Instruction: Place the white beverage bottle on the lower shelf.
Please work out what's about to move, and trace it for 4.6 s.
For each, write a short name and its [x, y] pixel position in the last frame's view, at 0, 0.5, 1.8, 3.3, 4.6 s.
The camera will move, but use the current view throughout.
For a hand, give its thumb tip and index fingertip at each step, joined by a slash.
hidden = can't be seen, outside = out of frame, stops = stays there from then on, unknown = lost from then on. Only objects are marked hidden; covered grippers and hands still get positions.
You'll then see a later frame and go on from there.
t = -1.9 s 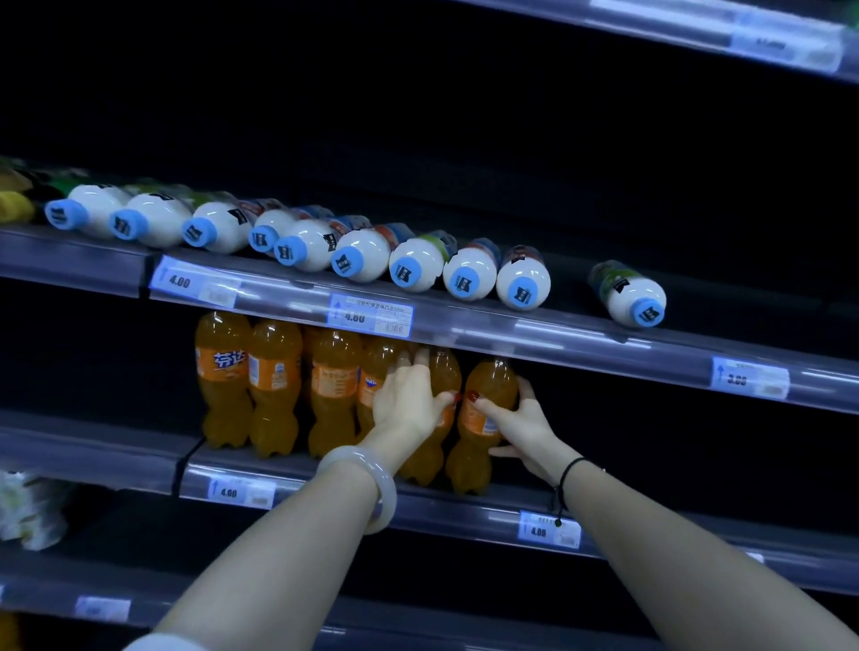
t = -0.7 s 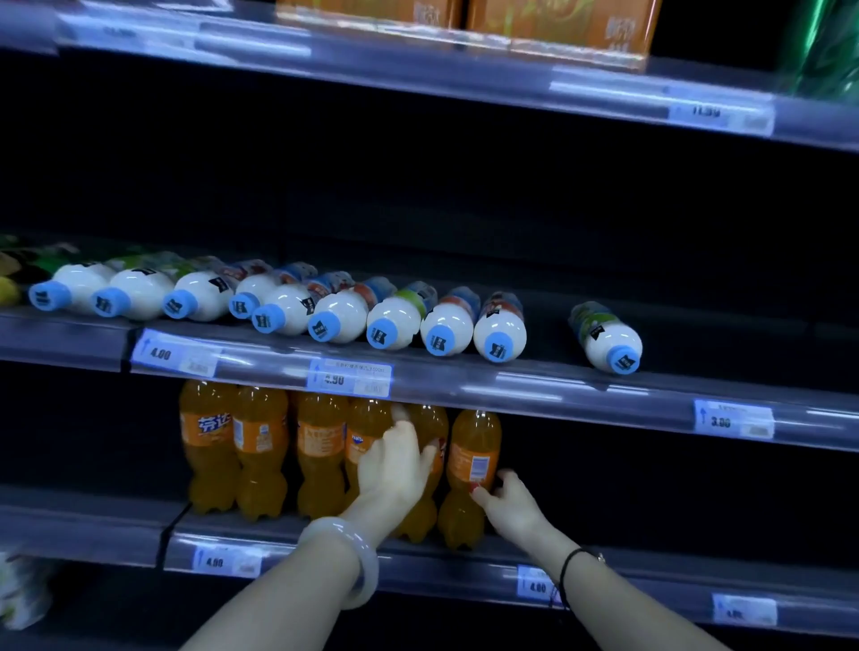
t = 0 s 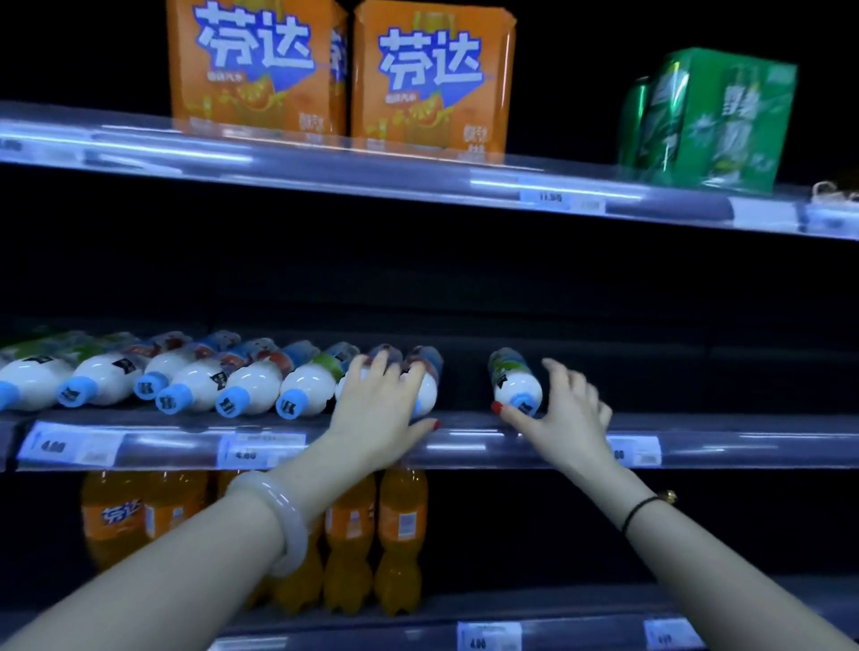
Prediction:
white bottle with red and blue label: [421, 380] [431, 357] [435, 349] outside outside
white bottle with green and blue label: [513, 381] [506, 358] [491, 348] outside outside
left hand: [436, 417]/[417, 364] [444, 347]/[432, 319] [459, 353]/[432, 320] unknown
right hand: [501, 405]/[544, 364] [514, 349]/[522, 332] [472, 348]/[498, 318] unknown

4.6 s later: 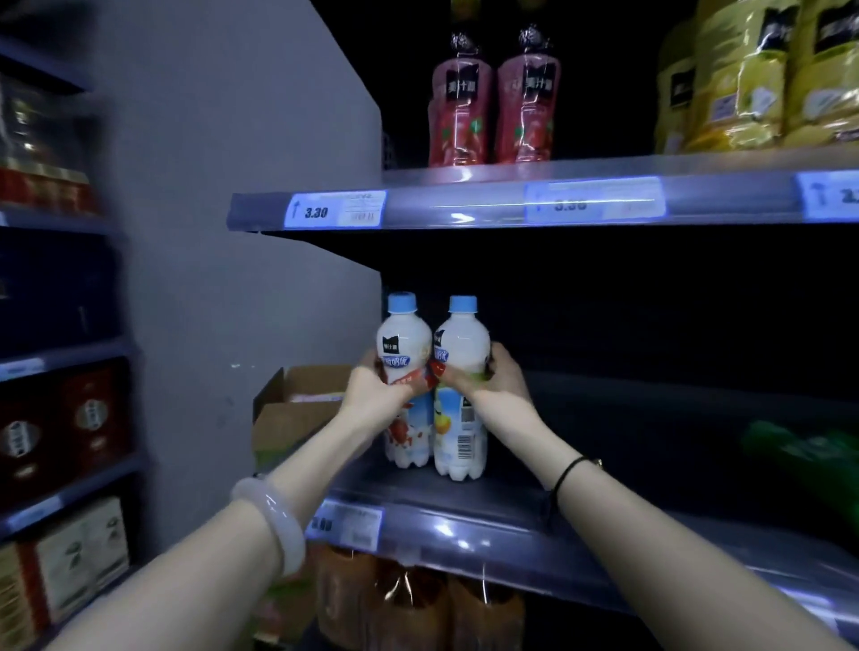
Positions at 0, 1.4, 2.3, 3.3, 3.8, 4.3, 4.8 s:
white bottle with red and blue label: [405, 383] hidden hidden hidden hidden [474, 360] [474, 360]
white bottle with green and blue label: [460, 389] hidden hidden hidden hidden [538, 362] [538, 362]
left hand: [433, 380]/[418, 367] outside outside outside outside unknown
right hand: [436, 367]/[462, 343] outside outside outside unknown

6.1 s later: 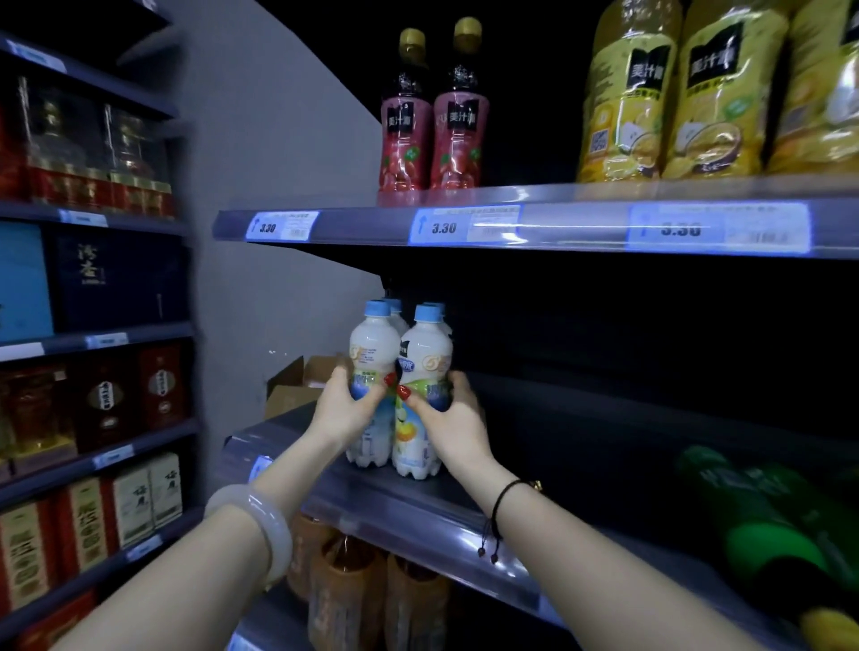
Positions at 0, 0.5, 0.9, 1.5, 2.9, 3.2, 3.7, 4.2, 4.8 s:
white bottle with red and blue label: hidden hidden hidden hidden hidden hidden hidden outside [535, 430]
left hand: [388, 383]/[361, 368] [606, 460]/[590, 429] outside unknown
right hand: [404, 388]/[430, 377] [648, 448]/[656, 428] outside unknown

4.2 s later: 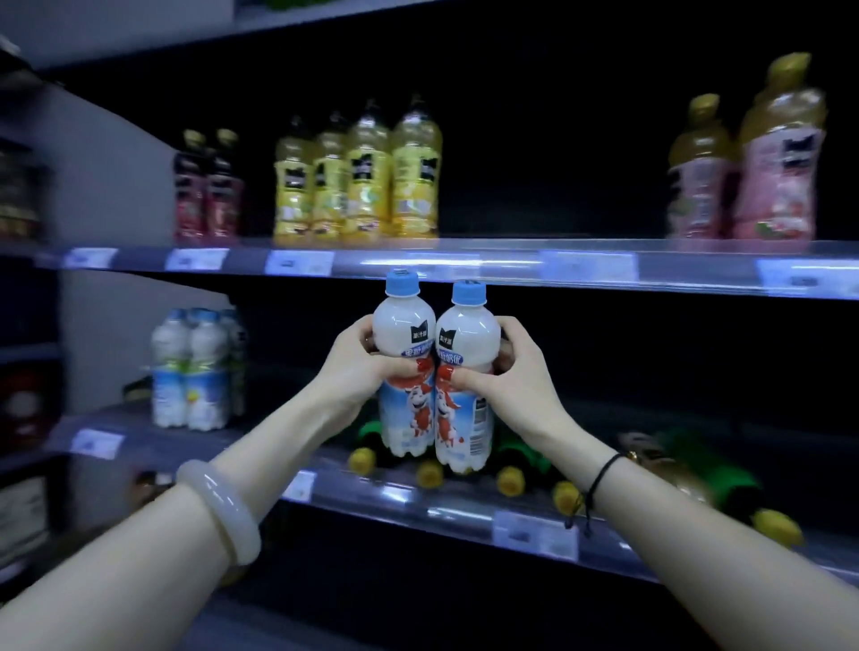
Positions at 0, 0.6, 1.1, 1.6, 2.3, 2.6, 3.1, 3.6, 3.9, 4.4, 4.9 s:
white bottle with red and blue label: [405, 365] [199, 364] [243, 374] [254, 370] [253, 380] stops
white bottle with red and blue label: [466, 377] [253, 368] [276, 377] [283, 372] [294, 366] stops
left hand: [415, 375]/[408, 333] [237, 368]/[219, 335] [275, 372]/[254, 363] [272, 378]/[255, 370] [464, 388]/[468, 360] [700, 440]/[698, 407] outside outside outside outside outside
right hand: [448, 380]/[470, 332] [254, 371]/[286, 337] [284, 376]/[303, 360] [293, 368]/[310, 367] [485, 380]/[474, 367] [765, 453]/[720, 426] outside outside outside outside outside

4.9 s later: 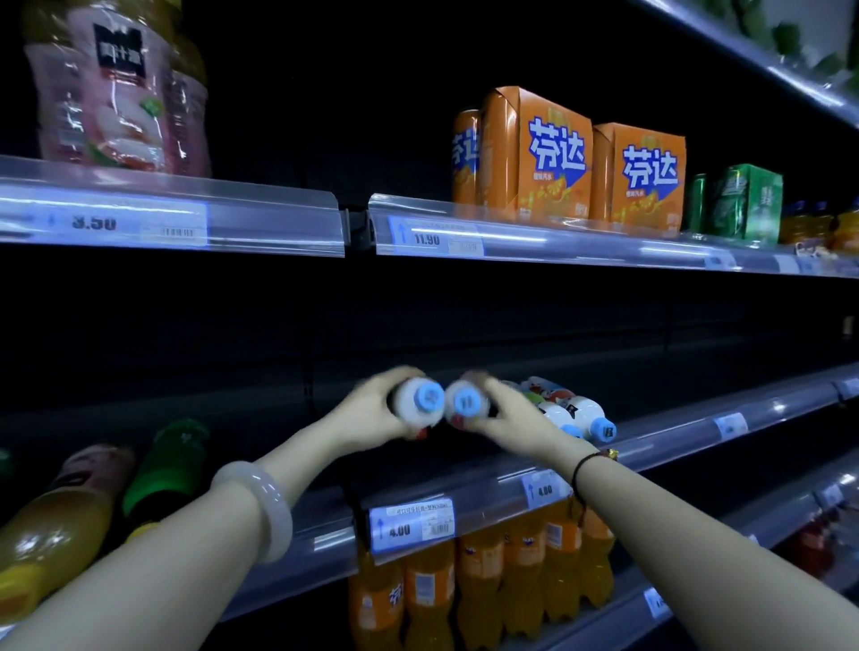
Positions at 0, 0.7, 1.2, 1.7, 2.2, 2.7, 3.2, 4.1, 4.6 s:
white bottle with red and blue label: [413, 400] [414, 399] [222, 385] outside hidden hidden hidden hidden hidden
white bottle with red and blue label: [466, 400] [465, 393] [307, 380] outside hidden outside outside stops
left hand: [423, 434]/[426, 379] [427, 394]/[409, 355] [245, 392]/[224, 333] outside unknown
right hand: [459, 418]/[456, 386] [453, 394]/[464, 359] [303, 396]/[318, 336] outside unknown

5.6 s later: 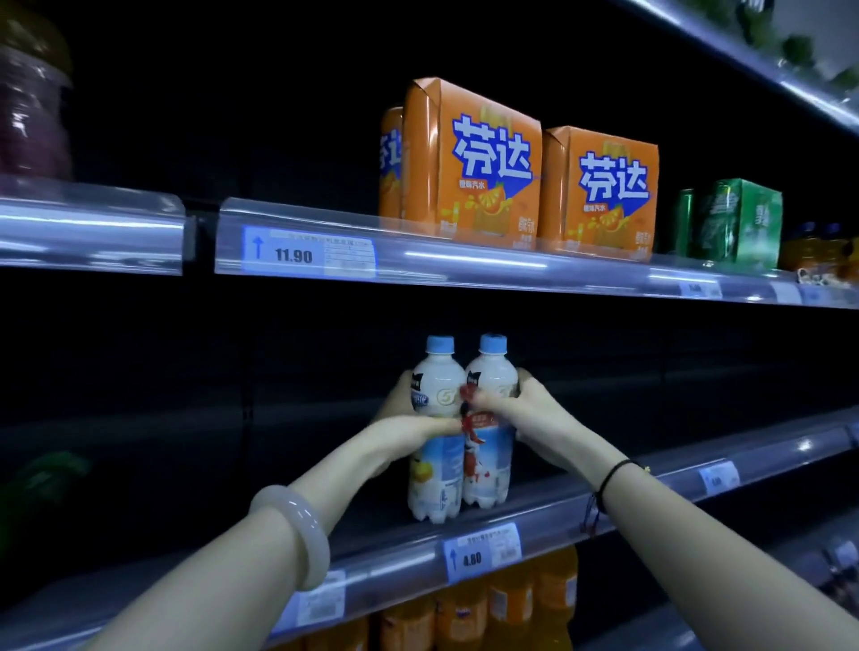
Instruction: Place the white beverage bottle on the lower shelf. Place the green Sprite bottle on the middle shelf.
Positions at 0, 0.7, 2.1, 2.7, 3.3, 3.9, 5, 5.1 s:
white bottle with green and blue label: [436, 430] [108, 452] hidden hidden hidden hidden hidden hidden
white bottle with red and blue label: [489, 423] [198, 450] hidden hidden hidden hidden hidden hidden
green bottle with yellow cap: [34, 497] [34, 497] [34, 497] [34, 497] [34, 497] [34, 497] [46, 500] [76, 441]
left hand: [475, 425]/[449, 386] [167, 480]/[177, 388] unknown
right hand: [465, 396]/[476, 387] [239, 465]/[256, 374] unknown

